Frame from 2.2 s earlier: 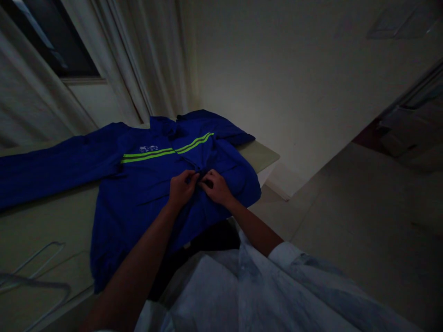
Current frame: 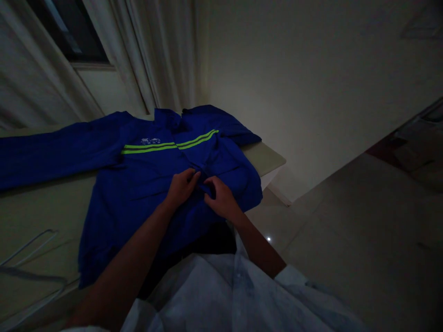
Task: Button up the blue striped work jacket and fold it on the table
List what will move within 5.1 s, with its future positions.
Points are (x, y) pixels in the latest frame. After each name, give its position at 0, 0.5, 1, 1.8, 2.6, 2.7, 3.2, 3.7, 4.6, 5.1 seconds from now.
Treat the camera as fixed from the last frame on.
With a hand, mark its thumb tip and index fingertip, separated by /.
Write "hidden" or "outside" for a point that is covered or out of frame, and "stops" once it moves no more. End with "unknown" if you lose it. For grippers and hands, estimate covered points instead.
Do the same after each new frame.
left hand: (200, 175)/(196, 182) (195, 180)/(199, 179) (199, 193)/(200, 194) (198, 191)/(203, 183) (199, 190)/(201, 188) (199, 190)/(199, 187) (199, 187)/(200, 184) (194, 186)/(191, 183) (190, 174)/(191, 174) (188, 174)/(192, 170)
right hand: (204, 196)/(203, 185) (231, 188)/(227, 181) (218, 189)/(217, 189) (205, 191)/(204, 189) (202, 192)/(202, 189) (202, 192)/(201, 190) (201, 194)/(201, 192) (201, 175)/(196, 173) (203, 168)/(199, 166) (196, 171)/(197, 172)

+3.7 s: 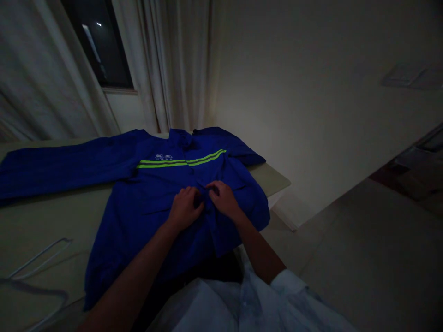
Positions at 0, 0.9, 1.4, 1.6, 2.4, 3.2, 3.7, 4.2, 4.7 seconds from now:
left hand: (202, 202)/(200, 199) (199, 190)/(199, 190) (196, 189)/(200, 186) (197, 189)/(202, 182) (196, 187)/(201, 185) stops
right hand: (210, 191)/(205, 189) (211, 185)/(207, 182) (204, 187)/(205, 189) (204, 185)/(203, 188) (203, 189)/(201, 186) (201, 189)/(200, 189) (201, 189)/(200, 188) (203, 186)/(203, 187) (204, 185)/(202, 186)

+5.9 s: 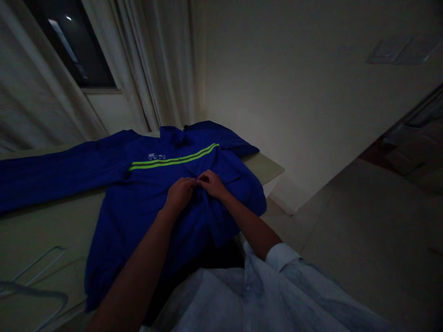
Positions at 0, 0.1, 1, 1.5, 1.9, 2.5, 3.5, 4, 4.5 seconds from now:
blue work jacket with green stripes: (178, 194) (178, 194) (180, 195) (179, 195) (179, 195) (179, 198) (182, 193) (178, 182) (172, 182)
left hand: (193, 186)/(196, 188) (193, 186)/(197, 188) (195, 184)/(196, 183) (195, 183)/(195, 185) (195, 183)/(195, 184) (193, 183)/(194, 182) (218, 216)/(210, 218) (206, 199)/(207, 195) (207, 197)/(208, 195)
right hand: (197, 182)/(197, 182) (197, 182)/(198, 182) (199, 180)/(197, 181) (199, 182)/(196, 181) (199, 183)/(195, 182) (199, 194)/(204, 193) (197, 178)/(197, 181) (186, 135)/(182, 129) (169, 133)/(173, 128)

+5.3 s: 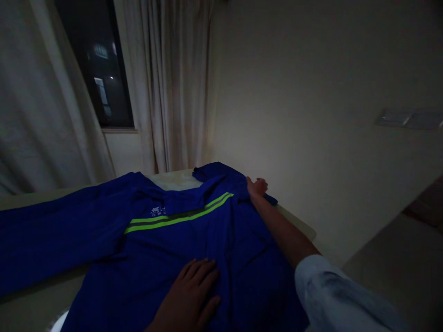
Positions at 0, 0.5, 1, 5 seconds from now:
blue work jacket with green stripes: (194, 258) (192, 253) (196, 251) (197, 287)

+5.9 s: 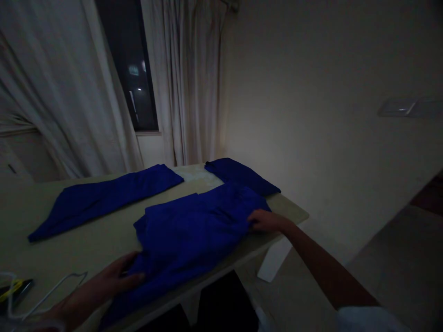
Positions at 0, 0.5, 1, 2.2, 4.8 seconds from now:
blue work jacket with green stripes: (194, 232) (202, 252) (263, 187) (245, 176) (245, 176)
blue work jacket with green stripes: (107, 196) (107, 196) (107, 196) (182, 235) (190, 221)
right hand: (249, 228)/(245, 226) (256, 209)/(254, 205) (246, 134)/(246, 127) (221, 184)/(223, 185) (256, 141)/(259, 137)

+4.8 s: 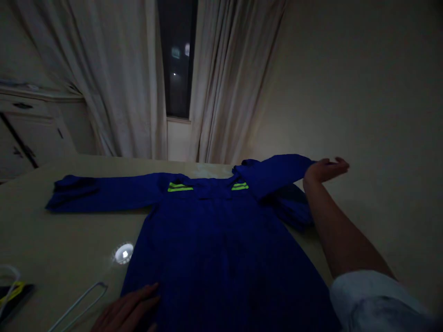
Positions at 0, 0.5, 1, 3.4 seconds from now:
blue work jacket with green stripes: (218, 249) (206, 241) (213, 245) (217, 295)
right hand: (321, 160)/(327, 155) (219, 170)/(224, 164) (209, 193)/(208, 187) (219, 202)/(215, 196)

